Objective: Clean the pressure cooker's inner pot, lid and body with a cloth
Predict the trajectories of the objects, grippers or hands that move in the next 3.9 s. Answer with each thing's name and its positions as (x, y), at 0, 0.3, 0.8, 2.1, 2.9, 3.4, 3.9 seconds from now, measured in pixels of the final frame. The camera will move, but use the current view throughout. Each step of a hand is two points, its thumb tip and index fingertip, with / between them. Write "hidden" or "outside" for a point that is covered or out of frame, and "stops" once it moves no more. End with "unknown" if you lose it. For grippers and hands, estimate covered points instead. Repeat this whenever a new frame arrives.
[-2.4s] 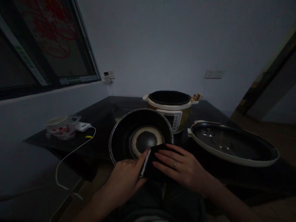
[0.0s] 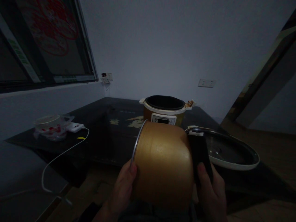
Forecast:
golden inner pot with black interior: (162, 164) (160, 163) (161, 154) (162, 164) (162, 165) (162, 164) (165, 151)
black and white cloth: (200, 154) (179, 153) (157, 162) (149, 154) (151, 137) (150, 149) (163, 164)
left hand: (136, 160)/(149, 155) (132, 159)/(149, 153) (134, 156)/(149, 152) (137, 162)/(148, 156) (131, 167)/(144, 160) (134, 164)/(145, 160) (136, 153)/(154, 149)
right hand: (196, 161)/(191, 145) (180, 174)/(170, 153) (161, 179)/(143, 166) (161, 155)/(144, 144) (157, 149)/(144, 137) (163, 149)/(147, 140) (159, 194)/(142, 177)

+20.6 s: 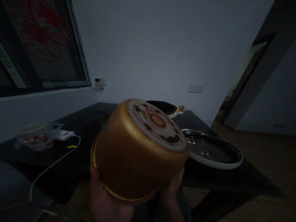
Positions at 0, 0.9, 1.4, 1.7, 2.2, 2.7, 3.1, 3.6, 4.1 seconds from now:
golden inner pot with black interior: (139, 151) hidden hidden (139, 145) (139, 154) (139, 156) (140, 158) (134, 151) (139, 150)
black and white cloth: hidden (146, 125) (138, 129) (139, 151) (153, 185) (139, 150) (129, 130) (139, 154) (145, 160)
right hand: (175, 161)/(177, 149) (144, 140)/(135, 125) (116, 156)/(112, 137) (125, 185)/(113, 168) (155, 201)/(141, 199) (124, 180)/(109, 166) (122, 138)/(115, 129) (129, 188)/(115, 178) (143, 186)/(126, 179)

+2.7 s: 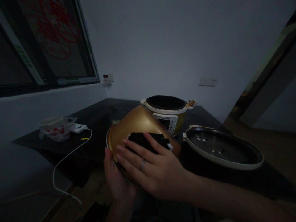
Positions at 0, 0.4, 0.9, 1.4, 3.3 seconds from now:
golden inner pot with black interior: (147, 151) (147, 153) (142, 145) (147, 145) hidden
black and white cloth: (147, 144) (137, 124) (147, 149) (154, 155) (148, 166)
right hand: (132, 173)/(118, 159) (130, 132)/(123, 123) (138, 181)/(124, 170) (152, 181)/(134, 172) outside/(124, 207)

